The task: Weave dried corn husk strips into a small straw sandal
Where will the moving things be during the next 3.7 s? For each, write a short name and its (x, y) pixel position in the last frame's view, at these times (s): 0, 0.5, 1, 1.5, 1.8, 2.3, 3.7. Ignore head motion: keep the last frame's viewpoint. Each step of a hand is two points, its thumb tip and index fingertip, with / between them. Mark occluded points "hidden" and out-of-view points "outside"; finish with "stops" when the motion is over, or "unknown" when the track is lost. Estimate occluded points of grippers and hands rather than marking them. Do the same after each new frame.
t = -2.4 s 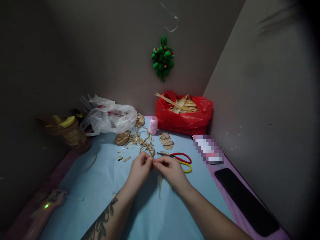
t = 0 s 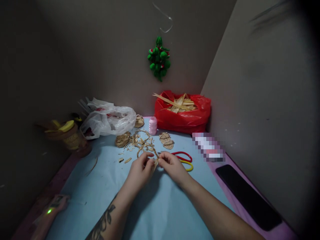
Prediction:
braided corn husk cord with loose ends: (156, 159) (161, 160) (166, 157) (165, 156) (165, 155) (161, 158) (153, 161)
left hand: (154, 160)/(155, 157) (161, 164)/(165, 163) (148, 151)/(155, 150) (149, 152)/(152, 154) (148, 151)/(149, 144) (157, 161)/(158, 155) (154, 160)/(153, 165)
right hand: (158, 160)/(161, 163) (160, 157)/(162, 160) (164, 154)/(167, 156) (164, 153)/(166, 155) (164, 153)/(166, 156) (160, 155)/(163, 159) (157, 160)/(160, 163)

